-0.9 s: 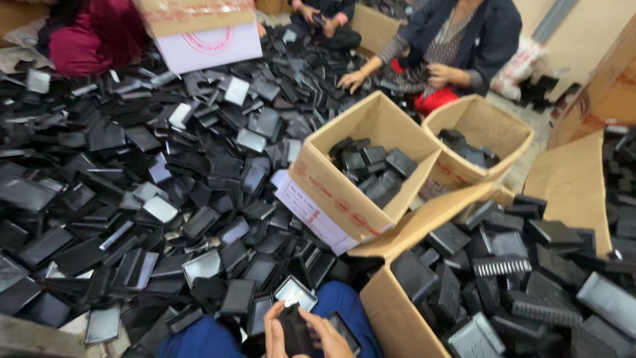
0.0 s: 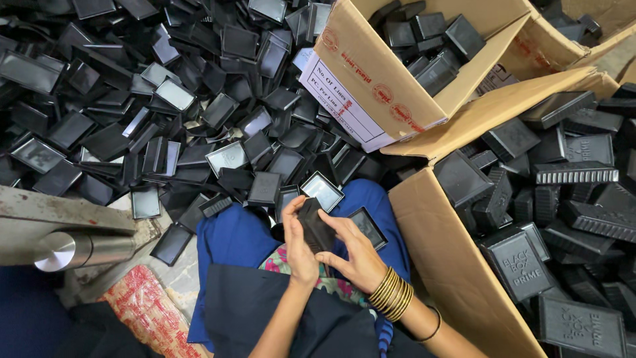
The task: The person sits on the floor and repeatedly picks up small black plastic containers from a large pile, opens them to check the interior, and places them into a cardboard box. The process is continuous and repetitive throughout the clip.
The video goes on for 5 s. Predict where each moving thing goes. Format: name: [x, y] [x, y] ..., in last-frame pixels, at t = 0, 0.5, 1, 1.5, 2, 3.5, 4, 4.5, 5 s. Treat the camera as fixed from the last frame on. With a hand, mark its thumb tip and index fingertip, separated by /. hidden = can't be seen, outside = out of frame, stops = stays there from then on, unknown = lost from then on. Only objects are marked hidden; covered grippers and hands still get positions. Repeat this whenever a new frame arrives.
black plastic container: [316, 226] [303, 238] [299, 237] [388, 25] stops
black plastic container: [367, 229] [367, 229] [367, 229] [347, 225] [326, 221] [313, 210] [306, 213] [308, 225] [291, 237]
left hand: [289, 218]/[301, 198] [269, 213]/[284, 227] [280, 213]/[291, 218] [244, 213]/[254, 207] [340, 232]/[325, 211] [298, 210]/[325, 202] [290, 208]/[307, 189] [279, 209]/[293, 203] [257, 211]/[281, 219]
right hand: [317, 259]/[321, 211] [318, 260]/[320, 232] [326, 249]/[332, 231] [332, 238]/[334, 211] [318, 180]/[306, 168] [311, 233]/[324, 205] [311, 239]/[321, 194] [320, 239]/[322, 208] [314, 247]/[318, 232]

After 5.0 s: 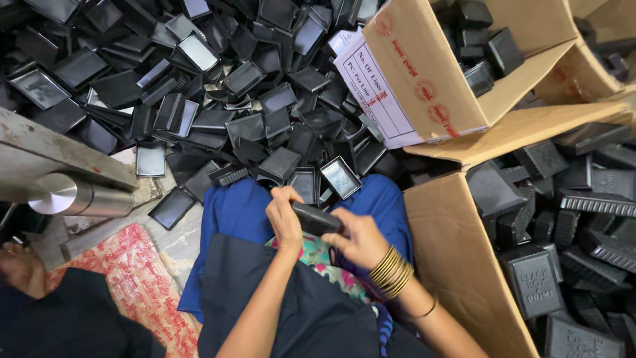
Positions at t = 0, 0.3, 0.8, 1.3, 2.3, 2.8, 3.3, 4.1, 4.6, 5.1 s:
black plastic container: [316, 219] [478, 26] [478, 26] [478, 26] [478, 26] [478, 26] [478, 26] [478, 26] [478, 26] hidden
black plastic container: [340, 177] [340, 177] [347, 145] [293, 190] [299, 191] [319, 201] [320, 207] [324, 222] [494, 35] [494, 35]
black plastic container: hidden hidden hidden [335, 178] [335, 178] [335, 178] [335, 178] [335, 178] [335, 178] [296, 191]
left hand: [273, 188]/[294, 201] [247, 193]/[272, 179] [286, 180]/[287, 170] [265, 173]/[290, 158] [296, 164]/[310, 152] [304, 183]/[322, 167] [302, 186]/[320, 171] [278, 189]/[294, 201] [260, 184]/[275, 179] [276, 176]/[289, 161]
right hand: [325, 234]/[331, 219] [386, 139]/[387, 117] [356, 157]/[361, 149] [355, 145]/[353, 137] [362, 208]/[374, 178] [326, 216]/[341, 172] [318, 227]/[330, 182] [321, 234]/[325, 218] [328, 199]/[340, 164] [361, 170]/[347, 150]

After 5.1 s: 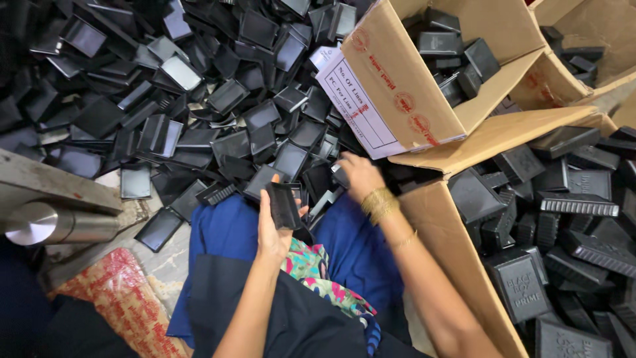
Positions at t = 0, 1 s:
right hand: [349, 181]/[334, 162] [299, 223]/[302, 187]

